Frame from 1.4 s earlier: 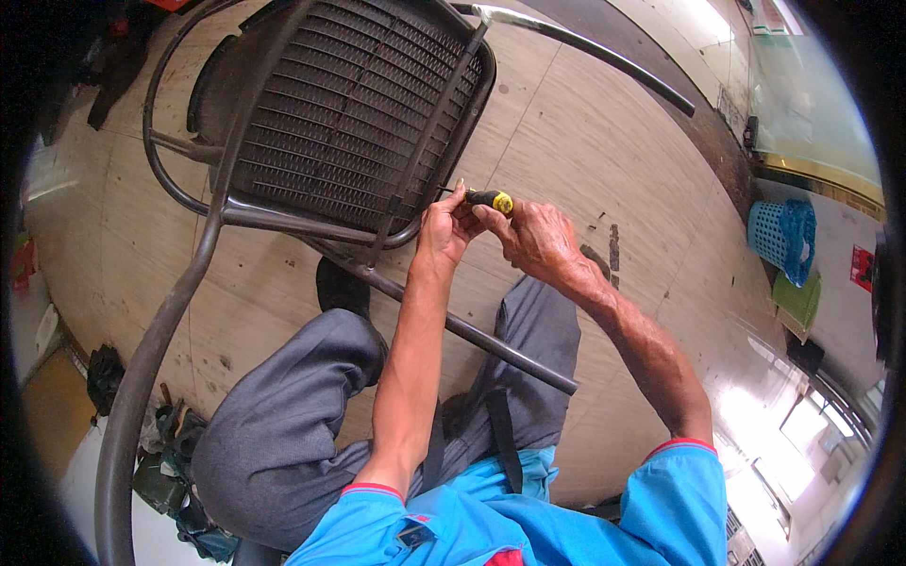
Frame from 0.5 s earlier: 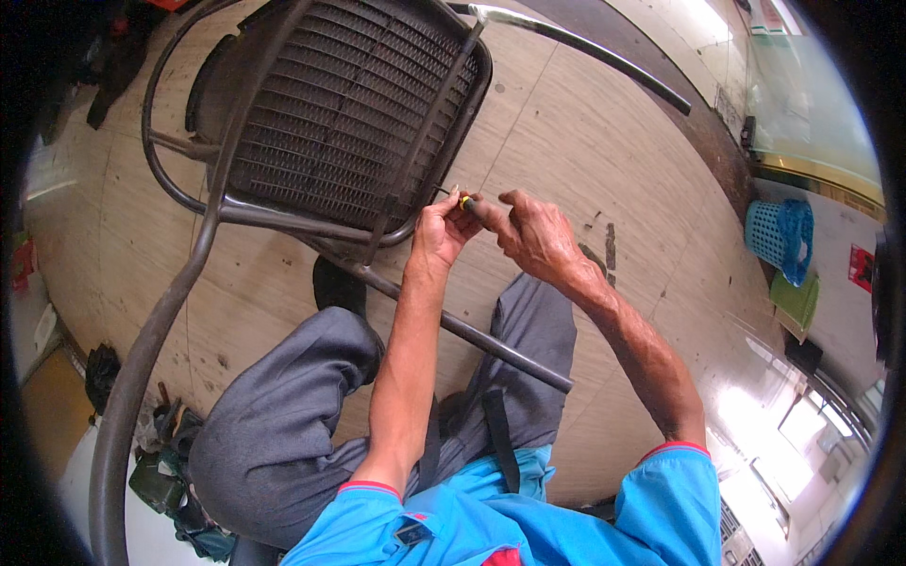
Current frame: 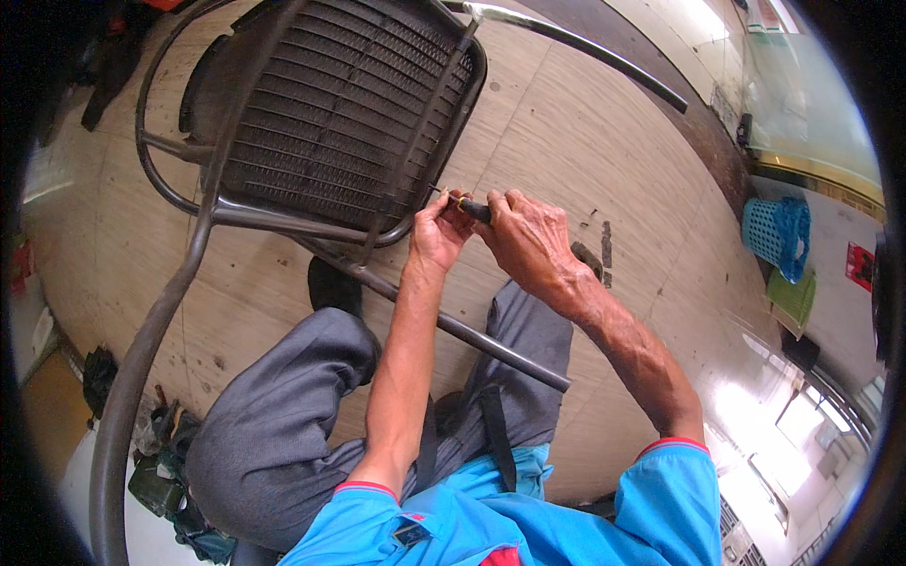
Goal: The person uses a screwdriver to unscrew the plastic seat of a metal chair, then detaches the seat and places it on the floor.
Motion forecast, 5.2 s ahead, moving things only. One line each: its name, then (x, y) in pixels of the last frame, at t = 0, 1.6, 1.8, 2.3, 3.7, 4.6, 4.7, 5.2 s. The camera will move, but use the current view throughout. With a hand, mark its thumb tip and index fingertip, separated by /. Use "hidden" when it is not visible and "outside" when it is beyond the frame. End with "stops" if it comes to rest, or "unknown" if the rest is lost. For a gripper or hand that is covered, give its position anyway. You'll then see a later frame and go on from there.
left hand: (440, 191)/(456, 192) (443, 185)/(458, 194) (437, 184)/(448, 190) (438, 182)/(449, 188) (434, 189)/(449, 189) (421, 190)/(427, 196) (423, 188)/(423, 192) (431, 198)/(424, 187)
right hand: (495, 223)/(498, 211) (493, 230)/(467, 199) (467, 224)/(474, 201) (473, 217)/(459, 187) (470, 226)/(474, 204) (477, 201)/(492, 157) (477, 205)/(488, 161) (474, 194)/(493, 157)

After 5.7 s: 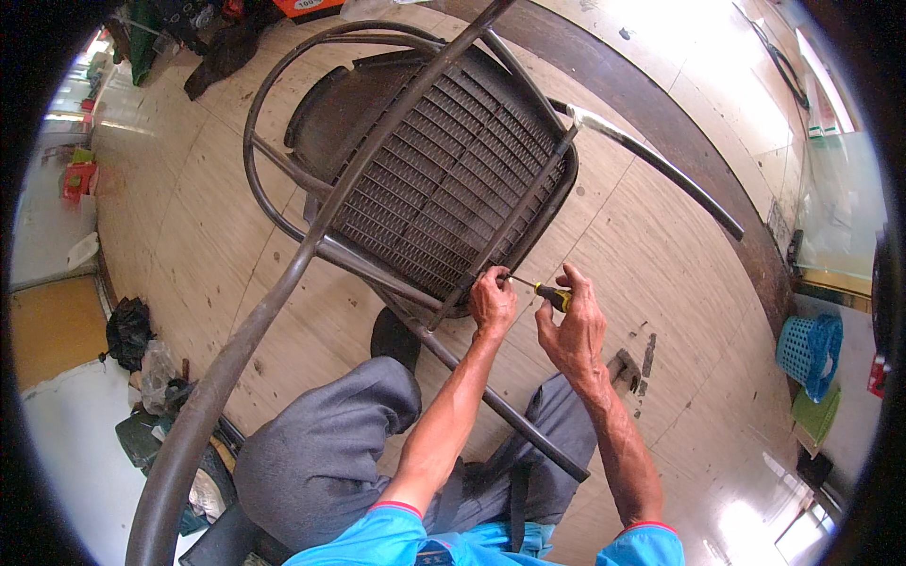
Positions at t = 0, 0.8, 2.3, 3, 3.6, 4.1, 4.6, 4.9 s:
black and yellow screwdriver: (542, 290) (543, 291) (635, 384) (605, 251) (593, 233) (591, 223) (576, 213) (584, 220)
small dark screw: (503, 276) (505, 274) (598, 322) hidden hidden hidden hidden hidden
left hand: (508, 282)/(505, 272) (507, 277)/(506, 270) (587, 320)/(590, 307) (513, 250)/(530, 261) (501, 248)/(530, 259) (541, 234)/(549, 239) (542, 224)/(548, 230) (552, 201)/(563, 214)
right hand: (546, 298)/(570, 264) (554, 306)/(567, 277) (653, 395)/(648, 393) (622, 253)/(624, 247) (607, 231)/(609, 229) (602, 218)/(605, 217) (584, 213)/(598, 220) (596, 226)/(604, 229)

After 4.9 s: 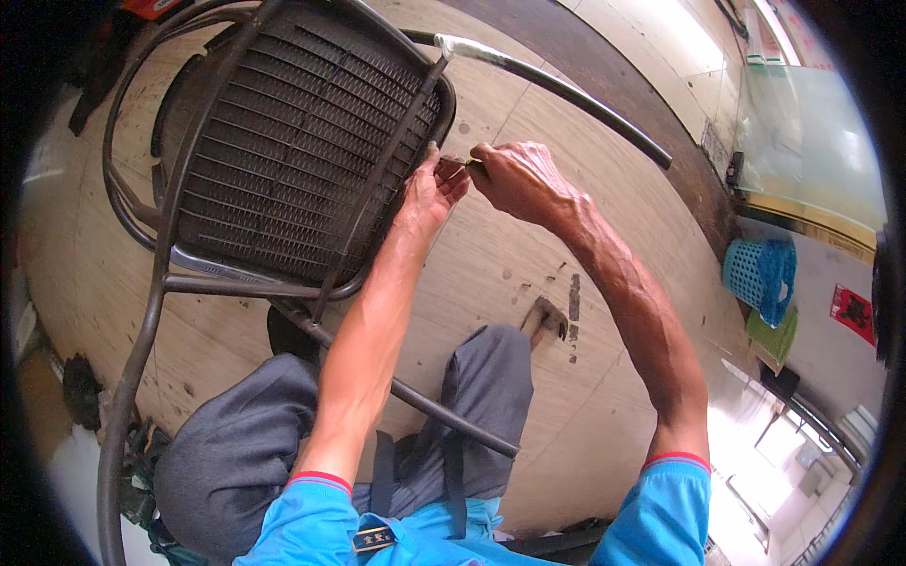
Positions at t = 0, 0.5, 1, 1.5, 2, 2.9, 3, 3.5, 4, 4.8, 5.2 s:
left hand: (434, 146)/(449, 159) (437, 144)/(445, 151) (439, 144)/(453, 147) (456, 140)/(475, 146) (457, 141)/(477, 149) (457, 147)/(476, 151) (456, 147)/(475, 151) (461, 151)/(473, 159) (455, 150)/(470, 156) (460, 140)/(479, 143) (458, 142)/(480, 149)
right hand: (480, 169)/(492, 171) (481, 156)/(508, 179) (501, 170)/(499, 149) (494, 171)/(488, 142) (488, 152)/(500, 186) (488, 161)/(510, 186) (488, 163)/(513, 180) (496, 177)/(506, 162) (478, 157)/(500, 190) (471, 148)/(489, 178) (505, 162)/(500, 148)

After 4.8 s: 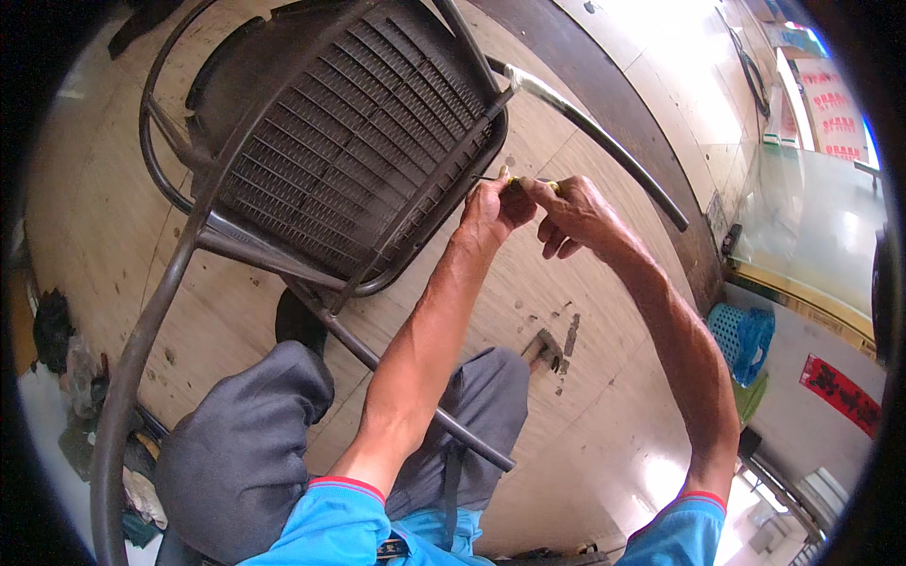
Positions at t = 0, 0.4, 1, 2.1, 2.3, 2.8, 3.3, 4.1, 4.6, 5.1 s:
right hand: (531, 186)/(537, 215) (552, 203)/(550, 190) (544, 195)/(554, 205) (544, 194)/(534, 174) (541, 195)/(547, 179) (555, 204)/(540, 180) (551, 202)/(558, 205) (556, 207)/(555, 188) (546, 208)/(547, 197) (542, 212)/(557, 203)

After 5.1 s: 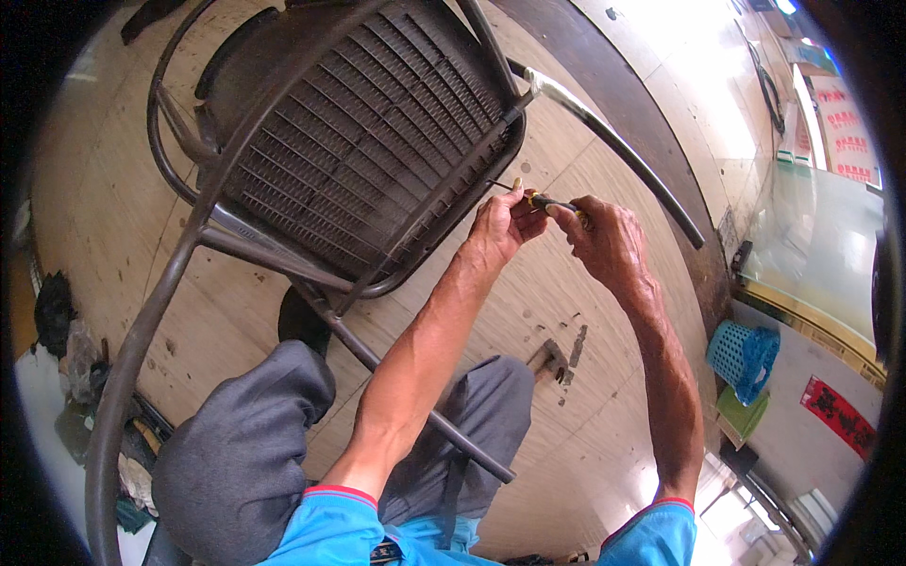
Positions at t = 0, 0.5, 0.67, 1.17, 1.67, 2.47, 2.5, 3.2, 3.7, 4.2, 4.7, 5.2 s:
black and yellow screwdriver: (537, 198) (539, 199) (540, 199) (537, 201) (539, 203) (587, 273) (586, 272) (562, 286) (575, 290) (591, 299) (589, 299) (583, 296)
small dark screw: hidden hidden hidden hidden hidden (486, 183) (485, 182) (471, 177) (473, 179) (475, 176) (534, 230) (545, 312)
left hand: (518, 186)/(533, 191) (516, 180)/(523, 193) (516, 181)/(524, 193) (518, 180)/(523, 190) (514, 181)/(528, 187) (493, 186)/(484, 174) (493, 185)/(484, 174) (475, 177)/(469, 176) (474, 176)/(472, 171) (474, 173)/(470, 168) (527, 230)/(526, 224) (544, 299)/(547, 294)
right hand: (558, 222)/(572, 214) (555, 217)/(566, 197) (555, 219)/(568, 212) (556, 225)/(548, 197) (560, 231)/(558, 202) (572, 300)/(568, 297) (561, 301)/(558, 298) (484, 308)/(498, 317) (478, 307)/(490, 318) (474, 305)/(485, 317) (471, 304)/(483, 314) (472, 304)/(482, 297)

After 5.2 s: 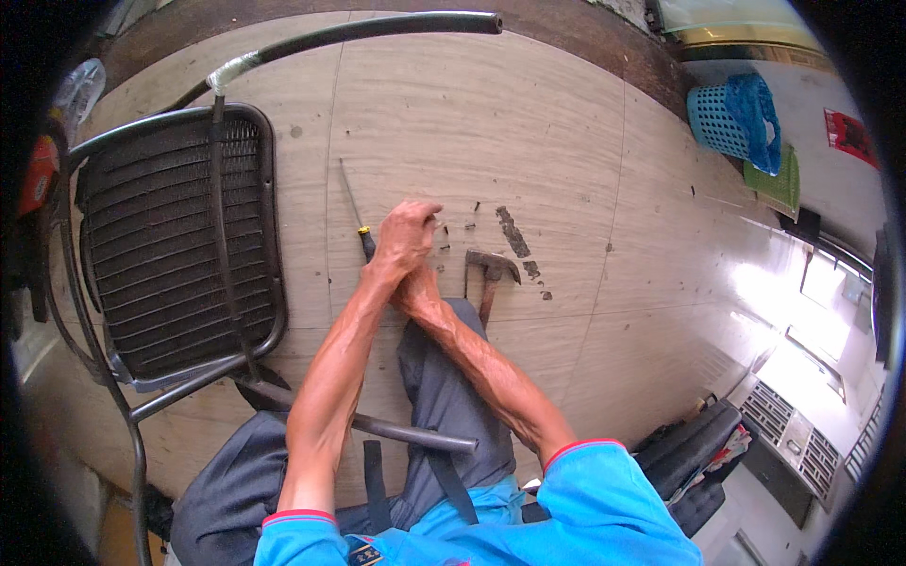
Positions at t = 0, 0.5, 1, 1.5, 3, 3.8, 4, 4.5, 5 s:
black and yellow screwdriver: (364, 232) (333, 289) (317, 295) stops
tubular metal chair frame: (190, 385) (190, 385) (190, 385) (175, 419) (200, 435) (190, 401) (176, 405) (156, 433) (150, 429)
dark slotted plastic chair seat: (177, 241) (177, 241) (177, 241) (177, 241) (177, 241) (177, 241) (177, 241) (181, 256) (201, 221)
left hand: (433, 219)/(433, 211) (232, 320)/(226, 318) (158, 524)/(150, 515) (120, 563)/outside unknown
right hand: (375, 274)/(384, 258) (368, 260)/(388, 258) (336, 303)/(359, 310) (280, 273)/(304, 277) (379, 330)/(375, 328) (260, 297)/(259, 304) (222, 292)/(227, 300) (220, 312)/(238, 329) (292, 298)/(291, 302)

